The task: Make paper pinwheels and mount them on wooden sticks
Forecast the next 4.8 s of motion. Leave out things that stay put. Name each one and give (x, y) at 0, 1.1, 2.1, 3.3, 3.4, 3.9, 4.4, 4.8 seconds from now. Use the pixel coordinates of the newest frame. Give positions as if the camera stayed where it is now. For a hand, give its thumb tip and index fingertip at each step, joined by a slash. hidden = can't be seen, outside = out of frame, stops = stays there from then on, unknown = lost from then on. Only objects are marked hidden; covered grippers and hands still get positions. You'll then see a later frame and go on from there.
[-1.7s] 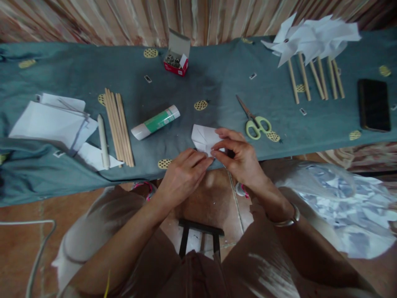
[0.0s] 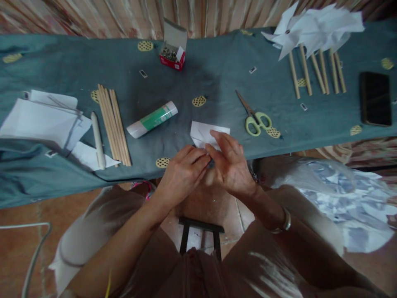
left hand: (208, 164)/(211, 161) (207, 161)/(209, 154) (196, 163)/(199, 160) (200, 165)/(207, 159) stops
right hand: (213, 159)/(201, 148) (227, 147)/(218, 134) (216, 167)/(212, 155) (209, 150)/(206, 152) (209, 150)/(206, 152) (211, 150)/(207, 152) (210, 149)/(207, 152) (209, 149)/(202, 150)

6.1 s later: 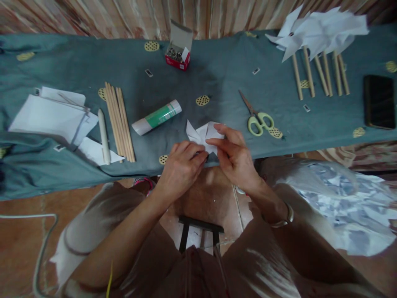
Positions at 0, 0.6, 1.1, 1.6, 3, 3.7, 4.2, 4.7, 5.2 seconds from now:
left hand: (205, 159)/(207, 156) (205, 158)/(207, 157) (200, 154)/(201, 148) (206, 158)/(206, 156) (207, 164)/(209, 159) (209, 164)/(214, 161) stops
right hand: (220, 151)/(204, 144) (224, 140)/(212, 129) (224, 137)/(221, 126) (232, 143)/(226, 136) (218, 151)/(214, 151) (216, 150)/(212, 151) stops

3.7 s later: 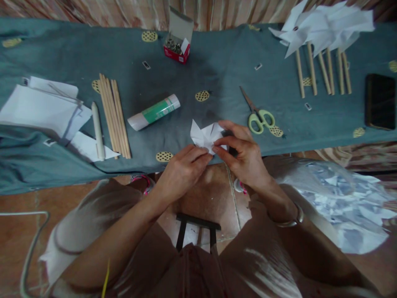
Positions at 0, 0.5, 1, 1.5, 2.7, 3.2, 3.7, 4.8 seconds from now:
white folded paper pinwheel: (208, 138) (207, 138) (206, 138) (206, 137) (206, 138) (206, 138) (206, 140) (189, 139)
left hand: (208, 162)/(213, 159) (207, 161)/(211, 159) (209, 161)/(212, 160) (209, 161)/(212, 160) (209, 161)/(211, 160) (209, 160)/(211, 158) (191, 150)/(191, 141) (197, 145)/(189, 133)
right hand: (215, 148)/(212, 148) (215, 147)/(210, 146) (213, 149)/(210, 148) (214, 149)/(208, 148) (214, 151)/(203, 146) (214, 155)/(203, 147) (211, 154)/(204, 147) (203, 157)/(196, 136)

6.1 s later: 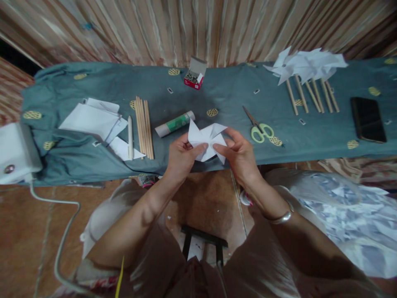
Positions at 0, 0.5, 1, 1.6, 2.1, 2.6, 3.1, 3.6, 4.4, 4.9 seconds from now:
white folded paper pinwheel: (208, 142) (207, 142) (209, 143) (202, 139) (193, 137) (185, 131) stops
left hand: (213, 145)/(205, 138) (212, 145)/(204, 138) (213, 146)/(206, 139) (206, 143)/(198, 135) (196, 139)/(189, 133) (187, 132)/(184, 127) stops
right hand: (213, 144)/(219, 129) (212, 145)/(219, 128) (220, 138)/(223, 127) (223, 131)/(225, 121) (212, 113)/(209, 115) (194, 74)/(193, 80) (190, 77)/(189, 78) unknown

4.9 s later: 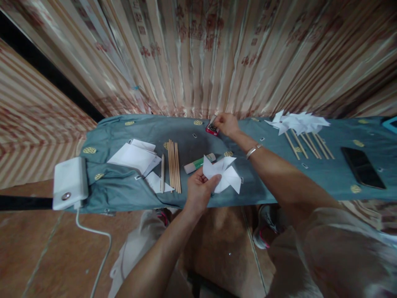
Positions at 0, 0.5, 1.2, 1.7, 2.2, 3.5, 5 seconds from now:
white folded paper pinwheel: (221, 173) (219, 170) (225, 164) (228, 166) (229, 167) (234, 171) (233, 172)
small metal thumbtack: (215, 124) (240, 162) (237, 171) (240, 171) (243, 174) (238, 175) (238, 176)
left hand: (225, 175)/(218, 168) (223, 173)/(214, 167) (228, 166)/(220, 159) (232, 169)/(222, 161) (233, 170)/(223, 162) (242, 173)/(233, 164) (241, 175)/(233, 167)
right hand: (217, 123)/(214, 124) (241, 163)/(238, 164) (238, 170)/(239, 175) (239, 176)/(236, 176) (246, 177)/(242, 178) (241, 178)/(242, 178) (240, 178)/(241, 179)

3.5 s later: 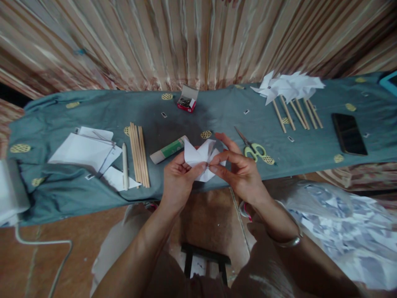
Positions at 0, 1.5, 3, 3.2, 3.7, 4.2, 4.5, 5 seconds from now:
left hand: (210, 162)/(202, 151) (209, 164)/(202, 154) (210, 165)/(201, 150) (210, 165)/(202, 152) (212, 166)/(205, 159) (213, 166)/(205, 161) stops
right hand: (210, 167)/(211, 168) (210, 168)/(211, 169) (209, 167)/(215, 156) (208, 167)/(208, 154) (210, 167)/(210, 163) stops

